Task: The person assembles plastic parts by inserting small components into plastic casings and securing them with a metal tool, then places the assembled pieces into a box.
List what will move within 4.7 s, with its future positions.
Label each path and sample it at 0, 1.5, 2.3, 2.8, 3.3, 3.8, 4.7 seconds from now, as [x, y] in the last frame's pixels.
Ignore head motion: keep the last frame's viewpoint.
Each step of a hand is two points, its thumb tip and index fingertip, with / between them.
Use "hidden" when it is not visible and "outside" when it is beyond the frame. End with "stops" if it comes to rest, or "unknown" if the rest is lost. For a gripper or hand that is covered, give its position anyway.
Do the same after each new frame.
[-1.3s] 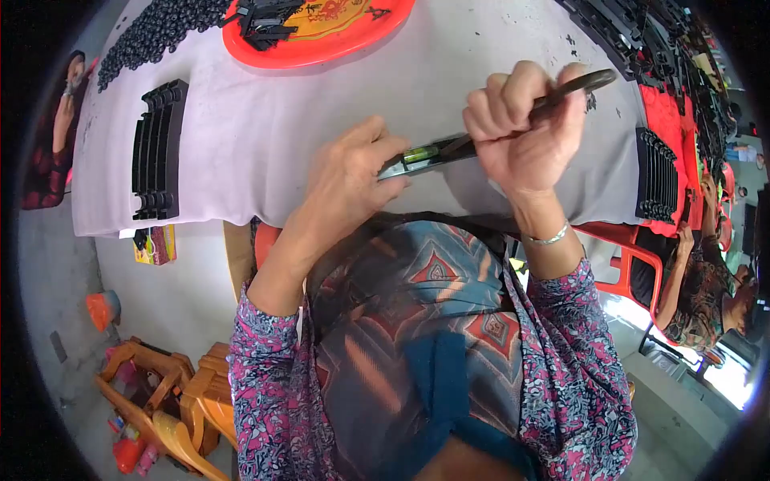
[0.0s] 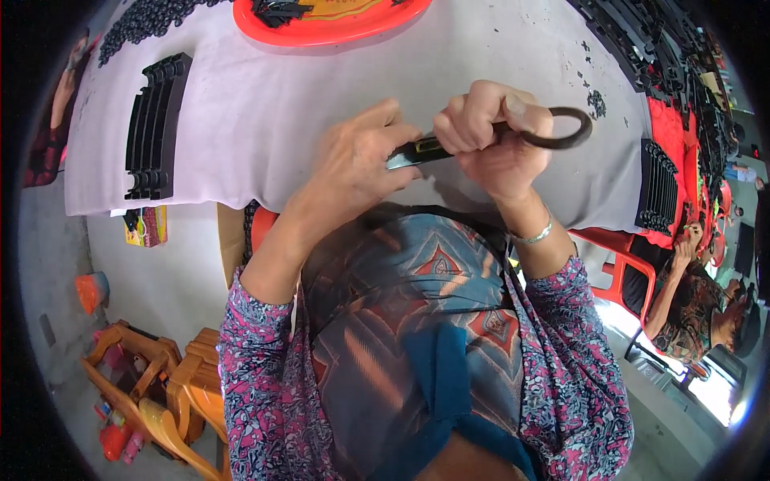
metal rod tool with loop handle: [515, 130] hidden hidden [516, 98] stops
long black plastic casing: [415, 153] [444, 149] [457, 144] [430, 145] [430, 145] [430, 145] [430, 155]
small flat black insert: hidden hidden [368, 0] [418, 111] [421, 112] [431, 123] [434, 149]
left hand: [411, 169]/[411, 142] [414, 175]/[419, 143] [431, 149]/[416, 100] [401, 116]/[400, 98] [412, 128]/[410, 114] [416, 139]/[413, 114] [411, 173]/[414, 147]
right hand: [521, 95]/[492, 137] [374, 9]/[375, 1] [380, 6]/[383, 5] [433, 116]/[433, 117] [436, 103]/[440, 101] [449, 108]/[454, 115] [454, 143]/[461, 153]

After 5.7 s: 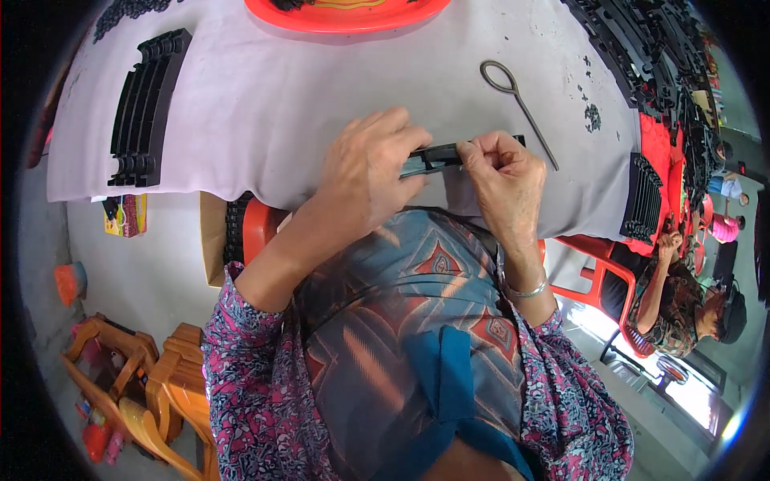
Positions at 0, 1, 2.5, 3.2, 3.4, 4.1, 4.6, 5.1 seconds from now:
metal rod tool with loop handle: [522, 107] [522, 107] [522, 107] [522, 107] [522, 107] [513, 102] [510, 93] [596, 123]
left hand: [415, 177]/[417, 150] [426, 149]/[424, 138] [394, 180]/[419, 164] [391, 178]/[418, 161] [396, 175]/[416, 165] [429, 176]/[446, 155] [430, 174]/[446, 158] [425, 169]/[442, 155]
right hand: [466, 144]/[473, 158] [468, 144]/[473, 154] [455, 181]/[443, 163] [455, 179]/[441, 165] [452, 181]/[442, 167] [493, 92]/[513, 80] [480, 81]/[503, 75] [654, 97]/[616, 124]

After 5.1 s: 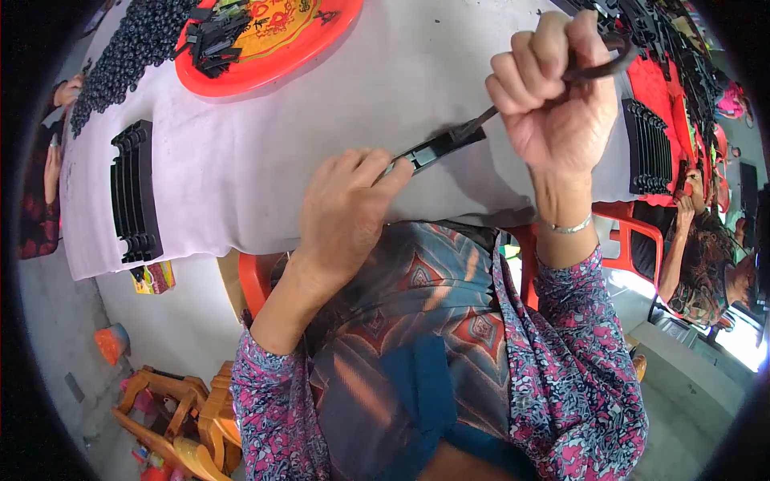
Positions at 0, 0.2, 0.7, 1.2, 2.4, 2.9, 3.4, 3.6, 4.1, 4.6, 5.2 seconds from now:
metal rod tool with loop handle: [544, 84] [520, 118] [495, 124] [490, 130] [475, 130] [511, 104] [508, 107] [505, 104] [492, 98] [479, 86] [498, 95]
right hand: [602, 28]/[565, 78] [556, 46]/[523, 113] [498, 51]/[495, 126] [482, 41]/[491, 129] [435, 54]/[464, 132] [513, 27]/[519, 105] [517, 45]/[518, 109] [511, 45]/[514, 106] [488, 45]/[497, 101] [461, 36]/[474, 93] [498, 49]/[500, 103]

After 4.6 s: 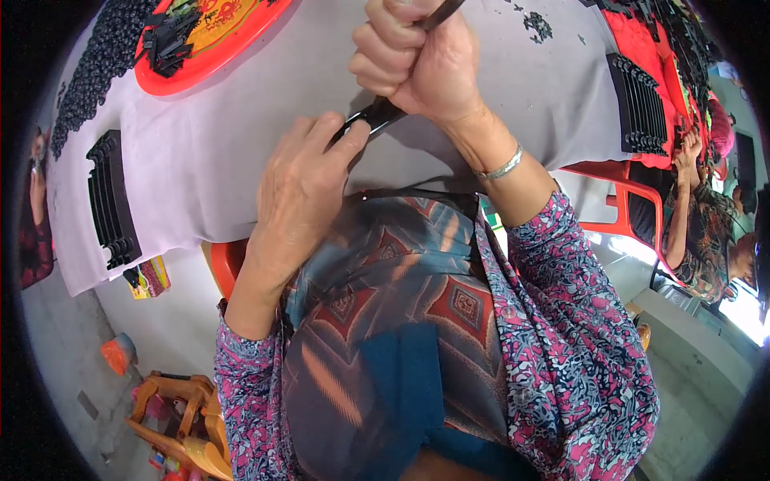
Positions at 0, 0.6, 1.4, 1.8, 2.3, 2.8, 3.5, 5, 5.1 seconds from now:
metal rod tool with loop handle: [419, 36] [442, 44] [425, 46] [517, 35] [492, 47] [491, 50] [478, 51] [465, 51] [461, 51]
long black plastic casing: [359, 124] [358, 128] [364, 127] [354, 134] [317, 127] [325, 122] [373, 138] stops
left hand: [344, 154]/[357, 131] [349, 158]/[361, 133] [347, 154]/[362, 129] [329, 155]/[350, 118] [300, 140]/[324, 121] [360, 165]/[291, 90] [360, 175]/[365, 137] [355, 170]/[379, 140] [354, 169]/[376, 141]
right hand: outside/[418, 46] outside/[450, 53] outside/[427, 59] outside/[535, 31] outside/[519, 33] outside/[517, 40] outside/[497, 54] [469, 7]/[478, 54] [466, 7]/[474, 52]

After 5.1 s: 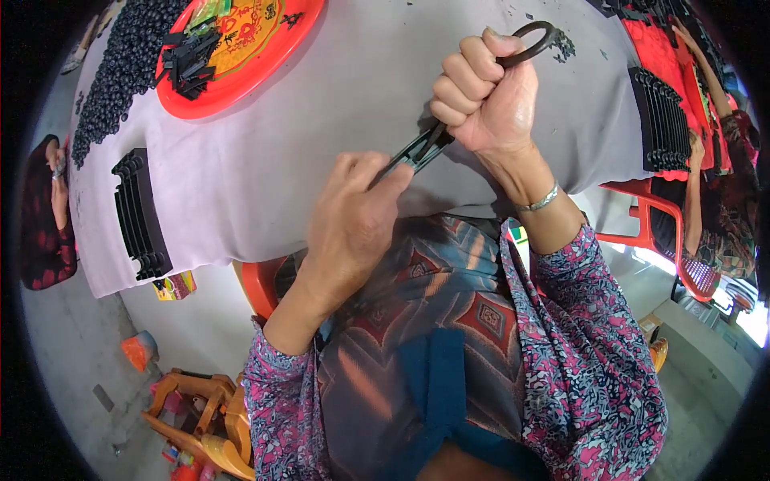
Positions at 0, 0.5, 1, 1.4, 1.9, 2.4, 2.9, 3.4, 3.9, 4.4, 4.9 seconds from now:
metal rod tool with loop handle: [487, 78] [484, 72] [536, 62] [504, 65] [498, 71] [495, 72] [492, 73] [492, 74] [476, 73] [462, 70] [471, 69]
long black plastic casing: [405, 161] [404, 158] [406, 166] [360, 173] [163, 195] [163, 197] [162, 195] [159, 202] hidden hidden hidden
left hand: [383, 195]/[404, 168] [386, 186]/[407, 162] [399, 188]/[406, 170] [361, 194]/[357, 181] [176, 214]/[172, 214] [168, 204]/[163, 206] [169, 205]/[164, 209] [154, 210]/[135, 209] [154, 192]/[127, 195] [143, 196]/[123, 193] [148, 194]/[127, 186]
right hand: [490, 32]/[499, 79] [482, 27]/[493, 75] [561, 13]/[553, 44] [509, 27]/[505, 31] [503, 31]/[489, 30] [501, 33]/[490, 34] [497, 33]/[499, 37] [496, 35]/[492, 37] [466, 44]/[462, 34] [451, 41]/[454, 33] [454, 42]/[460, 34]

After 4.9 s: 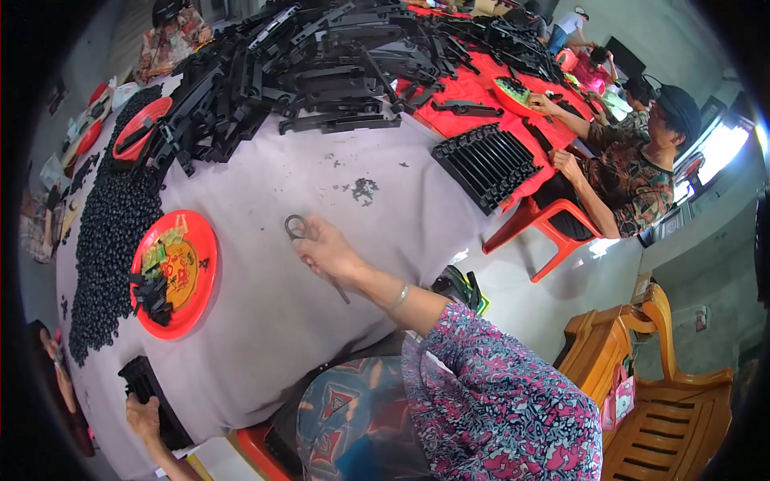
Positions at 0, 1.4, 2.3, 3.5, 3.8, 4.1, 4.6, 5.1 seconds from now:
metal rod tool with loop handle: [315, 256] [334, 243] [345, 232] stops
stack of assembled black casings: [154, 403] [159, 407] [176, 436] [297, 439] [300, 433] hidden hidden hidden
left hand: [151, 403]/[131, 396] [163, 406]/[138, 403] [156, 421]/[143, 426] [292, 439]/[303, 455] [290, 427]/[312, 451] [295, 420]/[311, 443] [302, 413]/[308, 432] [318, 423]/[314, 435]
right hand: [295, 245]/[298, 236] [313, 232]/[311, 217] [318, 219]/[316, 210] [325, 218]/[327, 213] [326, 220]/[331, 218] [325, 222]/[330, 219] [334, 216]/[337, 215] [329, 216]/[334, 216]

